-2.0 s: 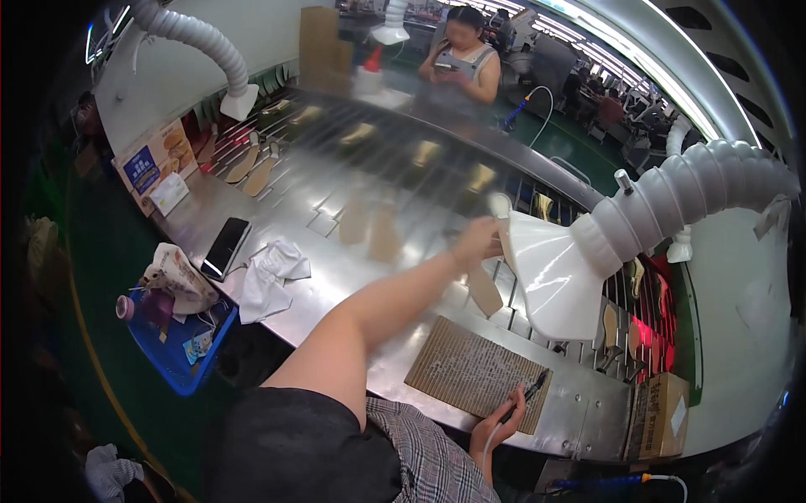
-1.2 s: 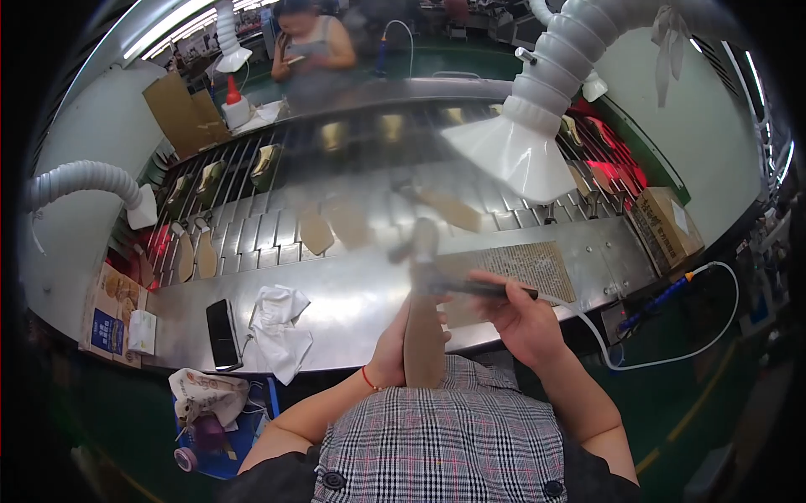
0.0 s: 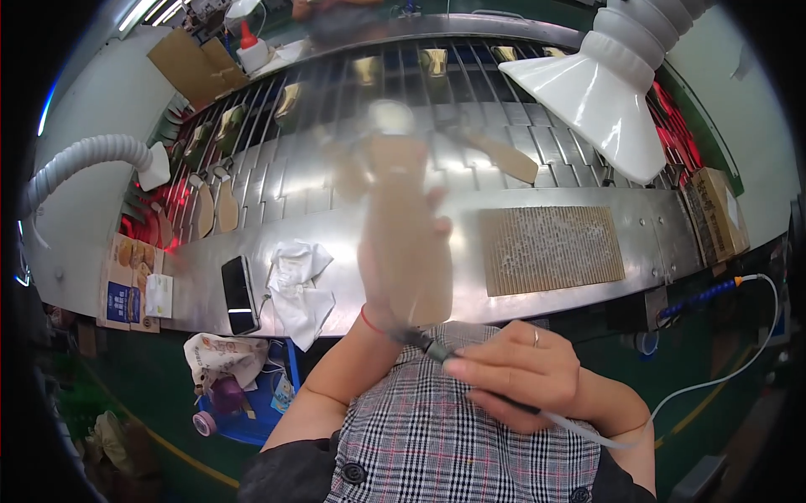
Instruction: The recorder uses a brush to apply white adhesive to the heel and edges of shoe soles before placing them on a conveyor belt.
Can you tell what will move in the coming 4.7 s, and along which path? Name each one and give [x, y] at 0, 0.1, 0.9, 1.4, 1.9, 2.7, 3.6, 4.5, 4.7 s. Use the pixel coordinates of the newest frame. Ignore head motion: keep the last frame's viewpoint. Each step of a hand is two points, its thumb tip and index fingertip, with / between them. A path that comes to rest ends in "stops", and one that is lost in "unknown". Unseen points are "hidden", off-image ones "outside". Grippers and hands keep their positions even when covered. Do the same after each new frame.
black glue brush with tube: [469, 370] [481, 345] [487, 334] [507, 359] [540, 322] [595, 290] [535, 332] [570, 331] [586, 313]
tan high-heeled shoe sole: [405, 220] [405, 219] [417, 245] [429, 272] [435, 279] [418, 281] [479, 199] [500, 248] [503, 243]
left hand: [372, 205]/[403, 154] [367, 198]/[399, 156] [379, 190]/[458, 182] [376, 198]/[478, 211] [358, 213]/[468, 237] [353, 226]/[449, 243] [479, 293]/[460, 209] [475, 316]/[473, 248] [474, 313]/[471, 244]
right hand: [482, 372]/[464, 350] [483, 369]/[465, 343] [513, 352]/[487, 338] [544, 373]/[517, 362] [574, 355]/[546, 342] [616, 342]/[601, 302] [544, 358]/[530, 336] [592, 348]/[575, 334] [604, 327]/[594, 308]

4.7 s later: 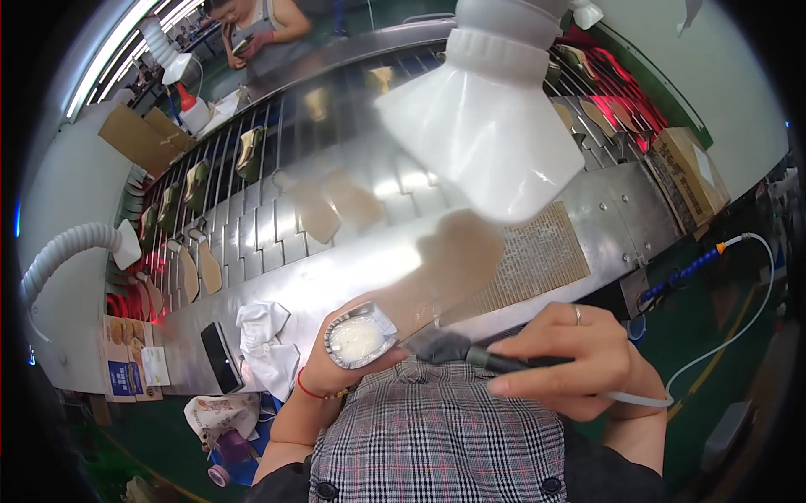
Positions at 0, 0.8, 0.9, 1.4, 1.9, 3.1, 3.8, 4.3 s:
black glue brush with tube: [501, 362] [608, 241] [601, 236] [581, 253] [567, 249] [361, 433] [376, 419] [397, 417]
tan high-heeled shoe sole: [422, 289] [497, 169] [512, 137] [513, 128] stops
tan high-heeled shoe sole: [458, 169] [458, 169] [458, 169] [458, 169] hidden [304, 286] [336, 302] [337, 322]
left hand: [403, 364]/[391, 295] [472, 210]/[464, 183] [504, 169]/[500, 150] [448, 165]/[443, 164] [374, 145]/[387, 143] [274, 275]/[293, 227] [292, 264]/[337, 231] [288, 267]/[358, 242]
right hand: [532, 369]/[503, 361] [630, 260]/[611, 244] [622, 254]/[603, 237] [601, 265]/[584, 250] [594, 248]/[577, 244] [387, 433]/[351, 425] [410, 430]/[372, 424] [437, 413]/[402, 409]

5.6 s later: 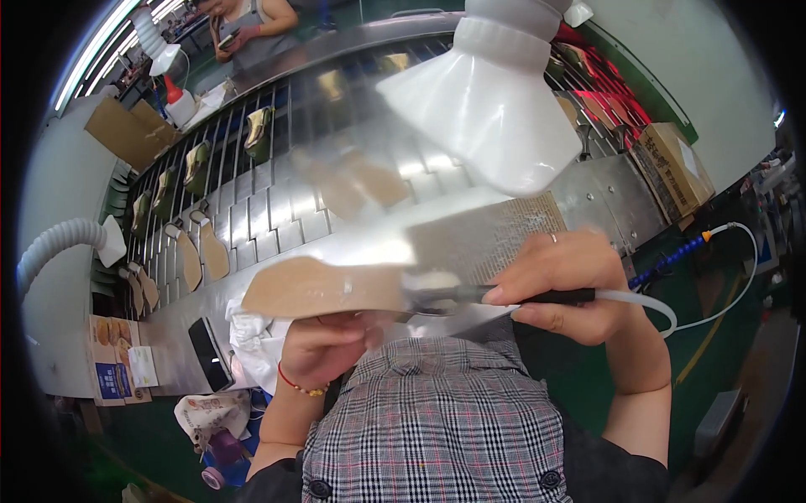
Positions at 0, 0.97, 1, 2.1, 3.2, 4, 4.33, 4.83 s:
black glue brush with tube: [491, 296] [447, 367] [450, 356] [570, 231] [550, 243] [372, 316] [353, 385] [346, 399]
tan high-heeled shoe sole: [346, 289] [399, 267] [400, 268] hidden [436, 141] stops
tan high-heeled shoe sole: [374, 179] [374, 179] [374, 179] hidden [372, 145] [314, 271] [285, 268] [278, 276]
left hand: [318, 315]/[378, 277] [405, 317]/[386, 283] [405, 319]/[387, 284] [421, 199]/[414, 189] [358, 147]/[367, 139] [309, 266]/[344, 226] [273, 260]/[295, 213] [255, 251]/[286, 210]
right hand: [519, 322]/[502, 300] [487, 366]/[454, 355] [492, 362]/[457, 351] [589, 242]/[571, 230] [574, 242]/[561, 240] [383, 338]/[360, 316] [379, 396]/[343, 390] [378, 414]/[343, 408]

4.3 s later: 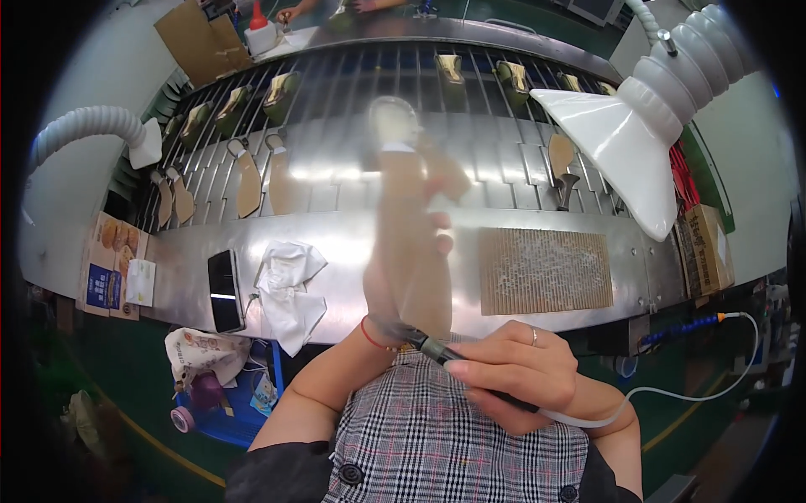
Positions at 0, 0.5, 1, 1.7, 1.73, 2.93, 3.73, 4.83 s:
black glue brush with tube: [456, 362] [442, 376] [453, 383] [501, 345] [507, 314] [560, 301] [488, 352] [543, 359]
tan high-heeled shoe sole: [408, 226] [396, 231] [409, 260] [421, 281] [420, 281] [403, 260] [466, 238] [447, 273]
left hand: [378, 213]/[411, 175] [354, 197]/[400, 169] [379, 202]/[450, 198] [372, 209]/[467, 229] [368, 210]/[465, 231] [380, 279]/[424, 254] [456, 295]/[443, 266] [423, 315]/[412, 275]
right hand: [470, 378]/[455, 365] [465, 396]/[448, 385] [485, 397]/[461, 389] [536, 386]/[520, 373] [539, 379]/[522, 367] [568, 328]/[563, 309] [504, 386]/[493, 369] [559, 380]/[556, 369]

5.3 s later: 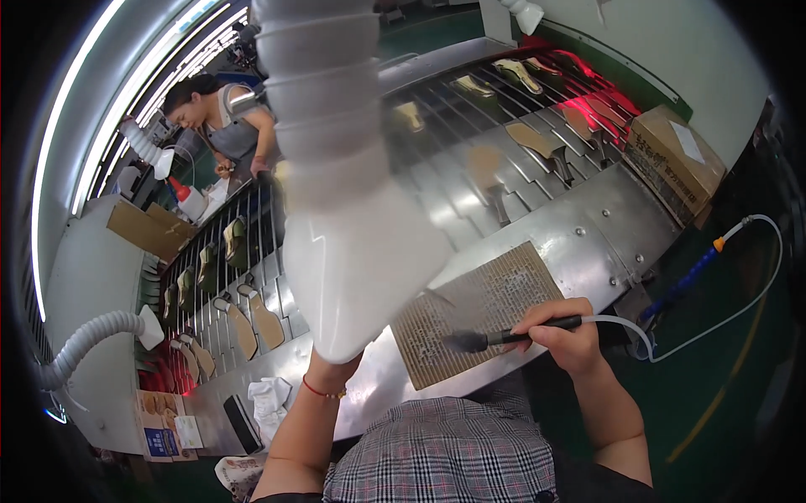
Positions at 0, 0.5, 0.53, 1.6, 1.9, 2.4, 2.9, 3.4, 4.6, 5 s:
black glue brush with tube: [514, 334] [517, 308] [516, 308] [296, 454] [299, 444] [308, 454] [322, 457] [310, 444] [357, 443] [365, 421]
tan high-heeled shoe sole: [385, 276] [418, 205] stops
tan high-heeled shoe sole: [371, 255] [375, 259] [375, 260] [247, 378] [233, 374] [262, 369] [277, 379] [278, 397] [287, 429] [290, 423]
left hand: [364, 313]/[359, 299] [360, 249]/[336, 246] [353, 251]/[330, 248] [247, 365]/[259, 325] [232, 363]/[238, 326] [251, 349]/[260, 326] [259, 346]/[277, 318] [247, 354]/[289, 334] [232, 385]/[296, 388] [264, 381]/[305, 389]
right hand: [530, 338]/[513, 331] [533, 309]/[519, 303] [532, 308]/[517, 303] [312, 451]/[284, 443] [318, 460]/[296, 451] [326, 471]/[307, 460] [344, 470]/[314, 464] [342, 474]/[314, 467] [382, 462]/[357, 445] [393, 441]/[373, 422]

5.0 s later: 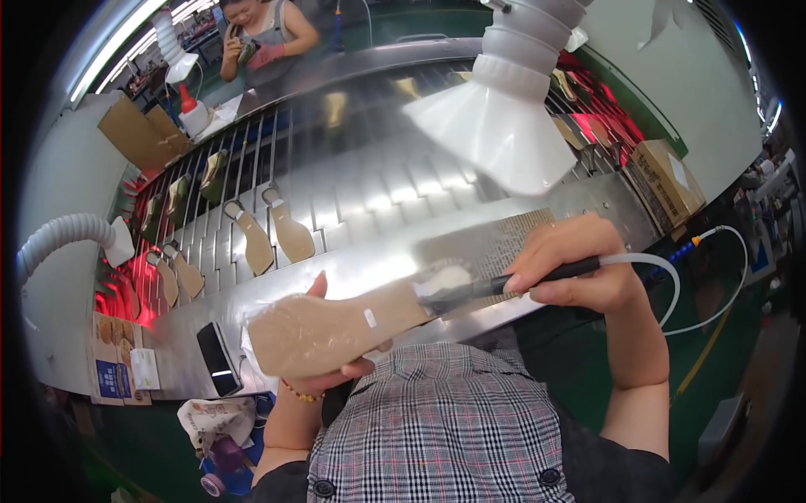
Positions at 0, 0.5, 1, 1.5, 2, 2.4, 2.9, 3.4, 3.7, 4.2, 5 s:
black glue brush with tube: [510, 283] [446, 345] [455, 324] [463, 332] [493, 290] [522, 270] [551, 238] [518, 253] [486, 237] [465, 237] [362, 359]
tan high-heeled shoe sole: [353, 324] [400, 238] [418, 274] [410, 282] [405, 264] [409, 242] [408, 167] [398, 152] stops
tan high-heeled shoe sole: [291, 230] [291, 230] [291, 230] [291, 230] [291, 230] [291, 230] [291, 230] [327, 233] [329, 227] [316, 203] [343, 251]
left hand: [311, 279]/[379, 283] [418, 320]/[399, 265] [416, 319]/[399, 279] [404, 319]/[396, 283] [392, 306]/[385, 263] [408, 269]/[401, 242] [431, 204]/[412, 185] [315, 213]/[297, 205] [315, 204]/[298, 204] [320, 198]/[316, 198] [306, 259]/[325, 212]
right hand: [539, 299]/[523, 280] [459, 350]/[443, 335] [476, 366]/[457, 355] [494, 342]/[469, 332] [501, 323]/[489, 308] [534, 278]/[527, 263] [570, 241]/[557, 232] [543, 252]/[528, 248] [515, 232]/[497, 231] [499, 227]/[480, 229] [388, 364]/[365, 352]

